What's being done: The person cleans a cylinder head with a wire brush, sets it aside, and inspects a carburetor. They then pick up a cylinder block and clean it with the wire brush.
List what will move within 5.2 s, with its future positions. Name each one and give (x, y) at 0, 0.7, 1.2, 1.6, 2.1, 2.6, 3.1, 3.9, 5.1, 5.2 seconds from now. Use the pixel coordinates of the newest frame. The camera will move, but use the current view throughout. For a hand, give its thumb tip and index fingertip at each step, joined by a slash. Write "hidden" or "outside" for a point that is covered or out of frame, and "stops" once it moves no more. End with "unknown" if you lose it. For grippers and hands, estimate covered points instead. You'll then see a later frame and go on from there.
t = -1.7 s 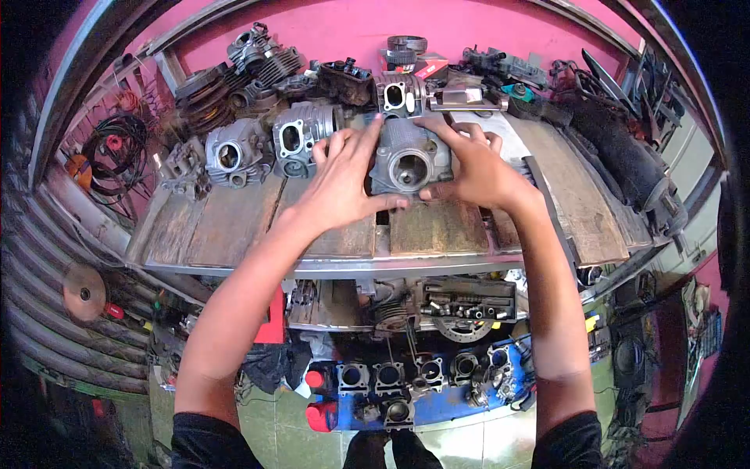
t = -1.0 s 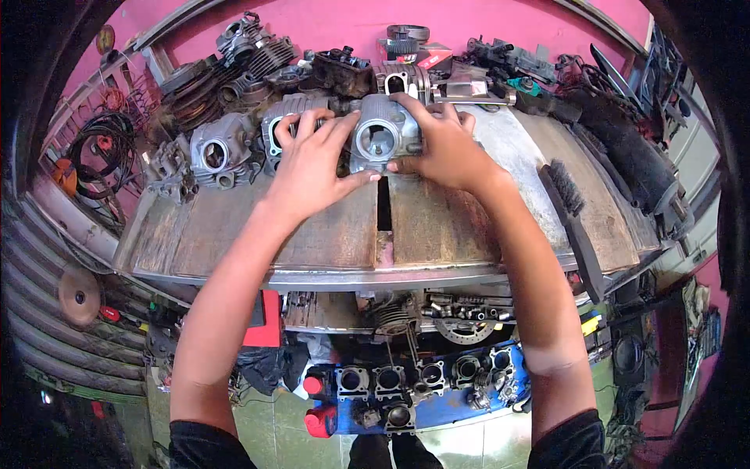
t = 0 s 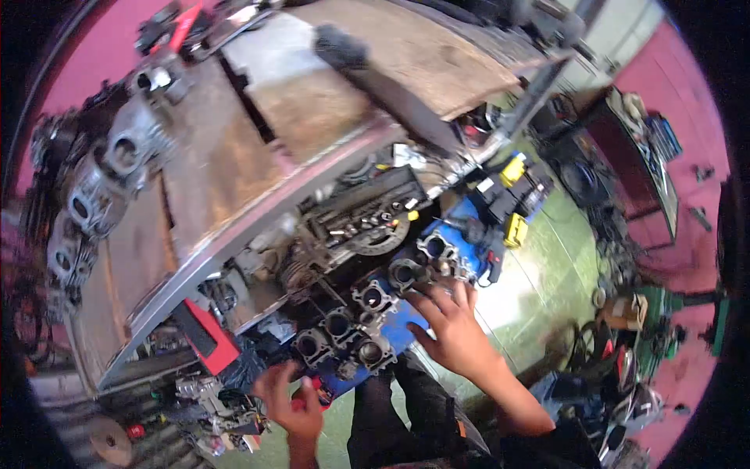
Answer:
metal carburetor: (367, 324) (367, 324) (367, 324) (367, 324) (371, 325) (410, 323) stops
finned cylinder block: (370, 352) (370, 352) (370, 352) (370, 352) (370, 352) (370, 352) (370, 352) (370, 352) (386, 369) (384, 373)
left hand: (307, 380)/(289, 364) (391, 404)/(380, 389) (401, 379)/(384, 373) (377, 338)/(355, 332) (374, 339)/(359, 327) (410, 337)/(398, 323) (414, 333)/(402, 319) (388, 365)/(365, 361) (405, 391)/(387, 384) (407, 399)/(388, 391)
right hand: (413, 328)/(410, 296) (463, 379)/(465, 366) (438, 356)/(434, 342) (391, 327)/(380, 309) (382, 328)/(375, 323) (421, 330)/(414, 325) (424, 325)/(420, 319) (395, 360)/(378, 352) (423, 380)/(398, 375) (425, 389)/(398, 382)

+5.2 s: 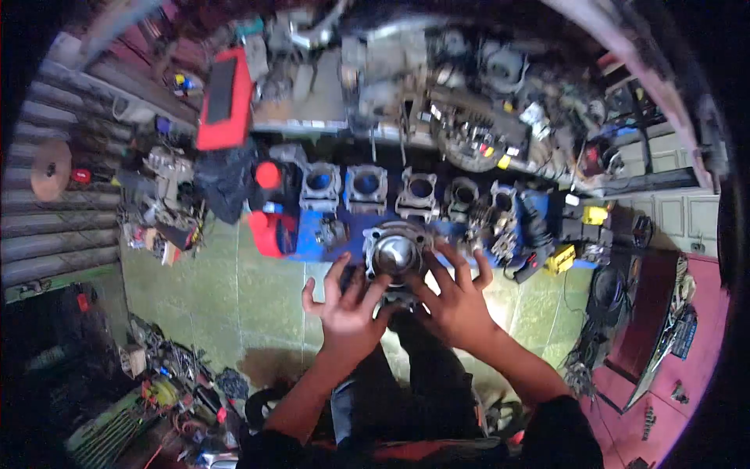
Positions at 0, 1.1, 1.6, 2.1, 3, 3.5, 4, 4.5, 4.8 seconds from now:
finned cylinder block: (396, 256) hidden outside outside outside outside outside stops

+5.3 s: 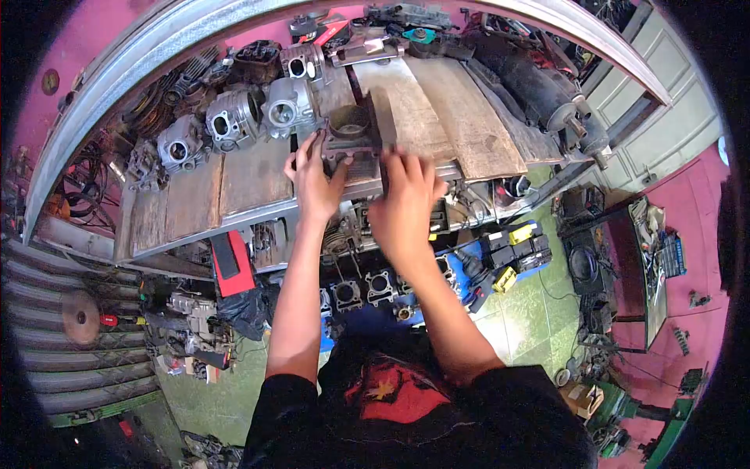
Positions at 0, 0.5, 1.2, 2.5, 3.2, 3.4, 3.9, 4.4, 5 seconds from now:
finned cylinder block: (350, 138) (351, 139) (351, 139) (355, 149) (331, 153) stops
long-handled wire brush: (384, 131) (384, 140) (387, 126) (422, 187) (395, 166) (362, 154) (358, 163) (360, 159) (353, 137)
left hand: (347, 162)/(321, 134) (346, 162)/(322, 133) (348, 163)/(324, 135) (351, 141)/(355, 100) (333, 133)/(305, 128) (316, 138)/(308, 128) (302, 137)/(310, 126) stops
right hand: (391, 196)/(389, 154) (390, 210)/(387, 165) (390, 187)/(390, 146) (435, 257)/(436, 209) (425, 230)/(416, 182) (393, 217)/(377, 172) (378, 236)/(370, 191) (393, 226)/(375, 185) (381, 195)/(367, 156)

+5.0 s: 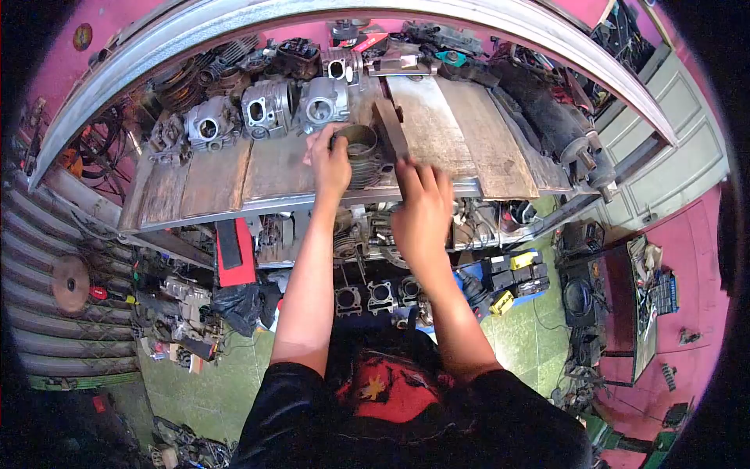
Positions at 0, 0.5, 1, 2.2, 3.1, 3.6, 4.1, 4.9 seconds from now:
finned cylinder block: (361, 154) (362, 153) (360, 153) (371, 161) (373, 166) stops
long-handled wire brush: (395, 141) (400, 140) (387, 138) (470, 198) (425, 189) (423, 188) (419, 192) (467, 159)
left hand: (343, 138)/(347, 126) (344, 138)/(346, 127) (344, 137)/(344, 126) (390, 175)/(344, 163) (356, 151)/(358, 135) (357, 149)/(356, 134) (356, 145)/(352, 132) (379, 189)/(380, 136)
right hand: (411, 199)/(405, 160) (421, 202)/(413, 161) (410, 191)/(399, 161) (479, 255)/(483, 210) (435, 250)/(434, 206) (428, 255)/(429, 210) (425, 267)/(422, 223) (414, 198)/(435, 166)

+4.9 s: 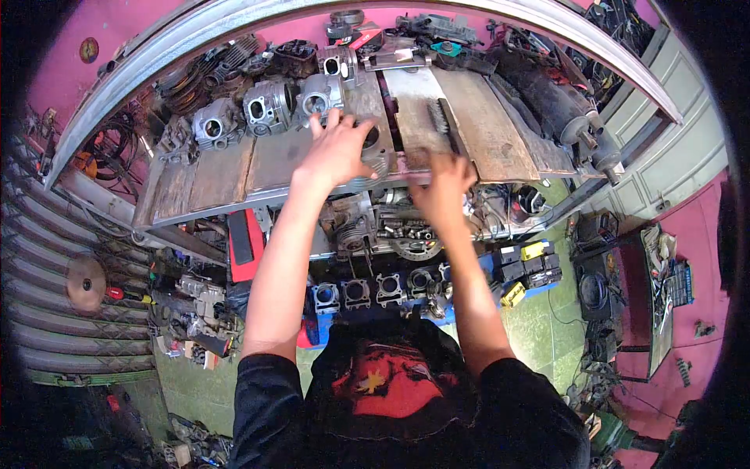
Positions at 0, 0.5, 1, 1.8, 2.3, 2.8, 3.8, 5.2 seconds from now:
finned cylinder block: (369, 152) (363, 153) (344, 140) (341, 141) (343, 139) (338, 144) (336, 142) (344, 140)
long-handled wire brush: (452, 135) (452, 135) (452, 135) (454, 136) (403, 139) (309, 133) (328, 158) (315, 111)
left hand: (372, 175)/(370, 124) (360, 178)/(363, 124) (354, 171)/(324, 127) (361, 171)/(317, 134) (365, 170)/(318, 134) (360, 174)/(314, 132) stops
right hand: (409, 183)/(427, 150) (356, 193)/(385, 140) (376, 163)/(358, 120) (459, 173)/(475, 139) (438, 203)/(432, 150) (356, 182)/(337, 144) (382, 245)/(358, 189) (371, 162)/(347, 117)

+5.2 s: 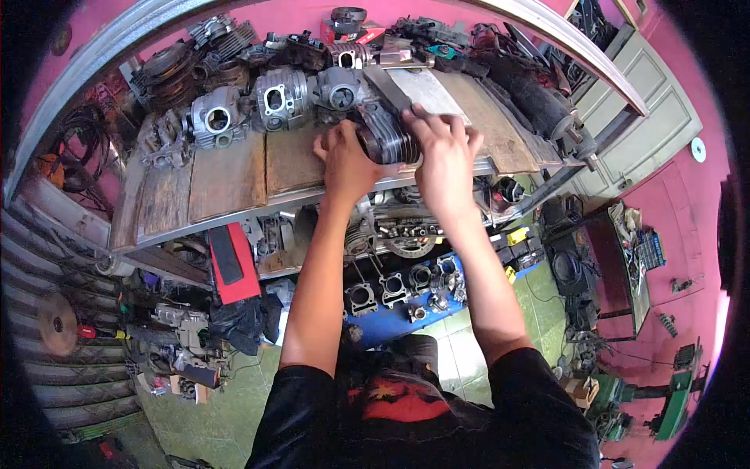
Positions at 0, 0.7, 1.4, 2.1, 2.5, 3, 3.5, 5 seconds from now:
finned cylinder block: (386, 135) (387, 135) (381, 135) (382, 134) (392, 138) (390, 119) (396, 126) (377, 125)
long-handled wire brush: (394, 98) (397, 104) (419, 154) (433, 171) (487, 217) (479, 215) (485, 211) (395, 99)
left hand: (398, 168)/(355, 128) (400, 168)/(354, 126) (402, 170)/(355, 127) (399, 170)/(354, 126) (388, 174)/(378, 120) (391, 151)/(374, 98) (403, 149)/(366, 117) (397, 151)/(347, 110)
right hand: (435, 156)/(416, 109) (437, 154)/(417, 117) (442, 237)/(434, 182) (472, 246)/(462, 198) (501, 284)/(502, 244) (495, 285)/(496, 241) (499, 284)/(501, 241) (435, 152)/(419, 115)

